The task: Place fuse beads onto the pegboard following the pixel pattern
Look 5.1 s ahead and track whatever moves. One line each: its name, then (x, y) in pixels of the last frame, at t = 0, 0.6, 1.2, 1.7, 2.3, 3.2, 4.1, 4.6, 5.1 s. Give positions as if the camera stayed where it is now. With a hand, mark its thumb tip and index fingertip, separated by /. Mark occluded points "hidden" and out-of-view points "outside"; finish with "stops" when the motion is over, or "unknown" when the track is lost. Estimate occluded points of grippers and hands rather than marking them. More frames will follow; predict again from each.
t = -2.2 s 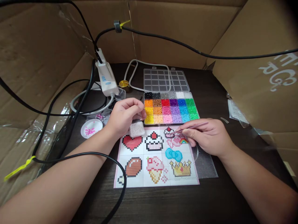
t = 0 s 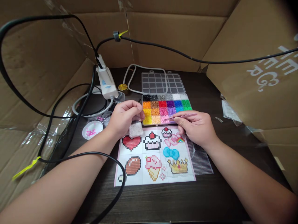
pink tweezers: (182, 116) (182, 117) (183, 116) (188, 122) (187, 125) (184, 128) (176, 125) stops
right hand: (174, 118)/(171, 120) (173, 118)/(171, 120) (176, 117)/(173, 119) (180, 125)/(176, 126) (178, 128)/(175, 129) (176, 132)/(174, 135) (168, 126)/(168, 125) stops

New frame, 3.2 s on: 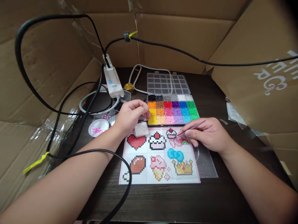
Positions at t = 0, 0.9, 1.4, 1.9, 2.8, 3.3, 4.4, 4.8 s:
pink tweezers: (190, 129) (182, 125) (180, 125) (181, 126) (182, 126) (182, 125) (186, 124) (198, 130)
right hand: (182, 132)/(179, 135) (175, 126)/(175, 125) (174, 126)/(174, 126) (174, 126)/(173, 125) (174, 126)/(174, 125) (174, 125)/(174, 126) (177, 124)/(177, 124) (187, 132)/(188, 131)

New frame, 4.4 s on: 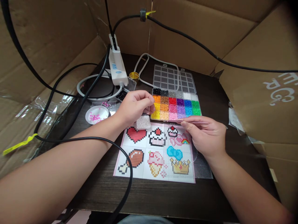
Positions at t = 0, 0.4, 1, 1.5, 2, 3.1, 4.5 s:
pink tweezers: (191, 122) (202, 130) (199, 129) (198, 129) (198, 129) (192, 122) (191, 123)
right hand: (181, 121)/(181, 121) (190, 130)/(192, 130) (189, 131)/(191, 129) (188, 132)/(188, 130) (188, 131)/(189, 130) (186, 122)/(185, 121) (183, 122)/(182, 122)

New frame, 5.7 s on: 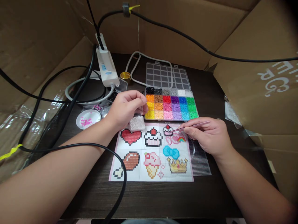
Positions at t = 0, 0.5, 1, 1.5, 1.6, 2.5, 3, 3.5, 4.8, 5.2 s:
pink tweezers: (191, 126) (191, 126) (204, 113) (201, 113) (201, 114) (196, 113) (187, 117) (185, 118) (187, 118) (190, 117)
right hand: (182, 128)/(181, 128) (183, 128)/(183, 127) (203, 110)/(199, 109) (198, 110)/(195, 114) (197, 110)/(194, 114) (189, 111)/(185, 112) (179, 116)/(176, 116) (179, 117)/(176, 118) (180, 116)/(177, 116) (182, 115)/(179, 115)

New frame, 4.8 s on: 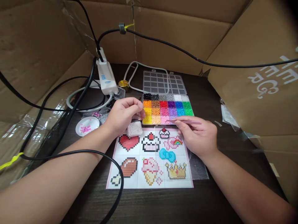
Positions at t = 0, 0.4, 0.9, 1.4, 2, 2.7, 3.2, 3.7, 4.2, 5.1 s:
pink tweezers: (183, 122) (186, 121) (188, 128) (186, 128) (185, 128) (185, 119) (185, 120) (186, 119) (185, 130) (185, 128)
right hand: (177, 120)/(173, 120) (179, 119)/(175, 119) (179, 129)/(176, 132) (177, 130)/(174, 132) (176, 131)/(173, 131) (178, 119)/(175, 119) (177, 119)/(174, 120) (178, 118)/(175, 119) (177, 130)/(173, 132) (175, 129)/(173, 132)

